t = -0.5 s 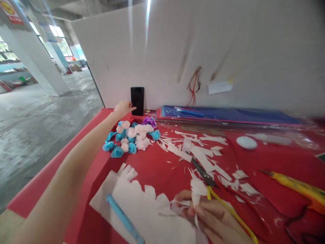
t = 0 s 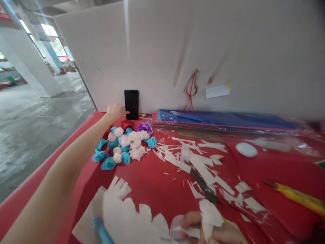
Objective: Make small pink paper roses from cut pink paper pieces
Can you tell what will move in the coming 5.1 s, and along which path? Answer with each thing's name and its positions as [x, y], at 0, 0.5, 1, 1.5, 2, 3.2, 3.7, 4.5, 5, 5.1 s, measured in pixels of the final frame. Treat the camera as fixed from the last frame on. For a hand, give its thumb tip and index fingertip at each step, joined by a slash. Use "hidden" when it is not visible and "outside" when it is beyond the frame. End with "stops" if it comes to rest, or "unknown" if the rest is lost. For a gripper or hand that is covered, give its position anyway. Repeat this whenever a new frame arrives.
pale pink paper rose: [213, 224] [225, 228] [260, 240] [270, 226] outside outside outside [211, 226] [223, 243] [225, 242]
pale pink paper strip: outside outside [183, 241] hidden outside hidden hidden outside outside outside
left hand: [126, 110]/[123, 107] [166, 221]/[167, 209] [167, 243]/[165, 241] unknown

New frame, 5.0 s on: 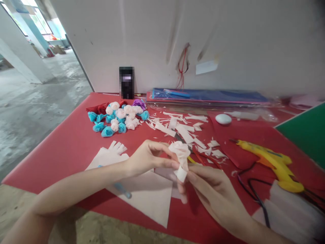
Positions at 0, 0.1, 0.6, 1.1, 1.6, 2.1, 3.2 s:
pale pink paper rose: [180, 151] [181, 150] [213, 146] [184, 159] [180, 160] [183, 159] [182, 153]
pale pink paper strip: [182, 174] [184, 179] [187, 176] [164, 185] [161, 178] [168, 188] [173, 183]
left hand: [180, 167]/[179, 164] [179, 170]/[180, 168] [175, 159]/[177, 167] [179, 163]/[173, 157] [180, 168]/[181, 168] [183, 174]/[186, 171] [181, 169]/[182, 171]
right hand: [183, 173]/[182, 189] [185, 171]/[186, 190] [200, 162]/[195, 173] [187, 170]/[184, 185] [185, 170]/[180, 187] [181, 167]/[186, 194] [175, 168]/[175, 181]

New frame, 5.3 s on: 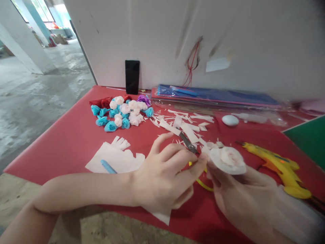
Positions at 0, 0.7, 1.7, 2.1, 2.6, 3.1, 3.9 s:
pale pink paper rose: hidden [225, 146] [221, 157] [223, 162] [220, 154] [225, 163] [228, 164]
pale pink paper strip: [209, 155] [193, 157] [186, 150] [187, 148] [188, 147] [190, 150] [199, 165]
left hand: [190, 178]/[206, 163] [197, 159]/[207, 156] [199, 166]/[203, 165] [200, 163]/[195, 168] [197, 158]/[193, 159] [202, 166]/[199, 166] [198, 170]/[200, 171]

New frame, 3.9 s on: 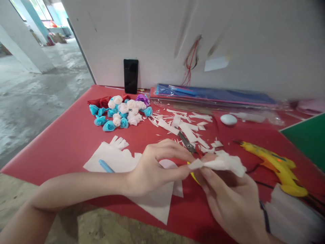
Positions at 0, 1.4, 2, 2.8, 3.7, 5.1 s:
pale pink paper rose: [225, 163] [227, 169] [231, 170] [230, 176] [225, 172] [227, 173]
pale pink paper strip: [196, 164] [193, 157] [199, 154] [203, 156] [193, 158] [190, 153]
left hand: [195, 169]/[197, 171] [200, 174]/[201, 184] [199, 173]/[208, 180] [196, 174]/[199, 173] [195, 169]/[195, 170] [199, 170]/[193, 175]
right hand: [196, 167]/[200, 164] [196, 176]/[207, 168] [195, 174]/[205, 165] [197, 174]/[206, 174] [195, 169]/[203, 167] [192, 173]/[201, 176]

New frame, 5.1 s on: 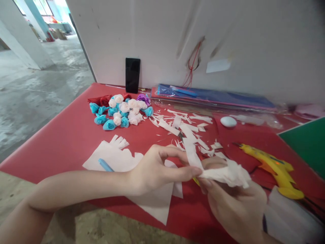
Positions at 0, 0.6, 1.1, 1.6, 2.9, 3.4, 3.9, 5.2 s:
pale pink paper rose: [231, 175] [235, 175] [231, 178] [216, 159] [213, 160] [215, 161] [213, 163] [213, 164]
pale pink paper strip: [192, 155] [193, 165] [187, 154] [182, 151] [184, 153] [187, 160] [187, 159] [189, 165]
left hand: [202, 172]/[195, 177] [206, 180]/[200, 181] [198, 169]/[205, 175] [197, 167]/[200, 168] [198, 165]/[198, 177] [201, 172]/[205, 173] [201, 170]/[209, 179] [201, 173]/[208, 180]
right hand: [194, 174]/[203, 177] [197, 173]/[206, 173] [198, 176]/[206, 172] [193, 167]/[199, 163] [195, 172]/[197, 178] [194, 169]/[197, 172] [195, 176]/[194, 179] [198, 177]/[196, 179]

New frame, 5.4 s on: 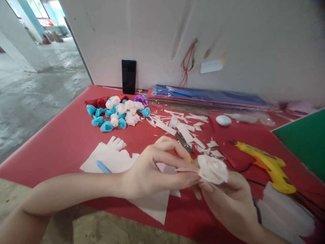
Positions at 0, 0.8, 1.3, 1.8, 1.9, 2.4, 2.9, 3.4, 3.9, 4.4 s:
pale pink paper rose: [212, 169] [218, 176] [216, 176] [214, 177] [218, 180] [219, 171] [218, 168] [219, 168] [219, 165] [220, 167]
pale pink paper strip: [187, 169] [189, 166] [189, 167] [193, 181] [197, 184] [200, 174] [193, 159] [193, 161] [190, 172] hidden
left hand: [197, 174]/[205, 183] [202, 181]/[204, 181] [195, 175]/[197, 177] [188, 171]/[196, 175] [185, 175]/[197, 179] [196, 171]/[201, 171] [197, 171]/[199, 176] [198, 173]/[202, 184] [197, 171]/[204, 175] [197, 171]/[197, 173]
right hand: [196, 181]/[195, 190] [197, 178]/[204, 196] [197, 175]/[196, 189] unknown

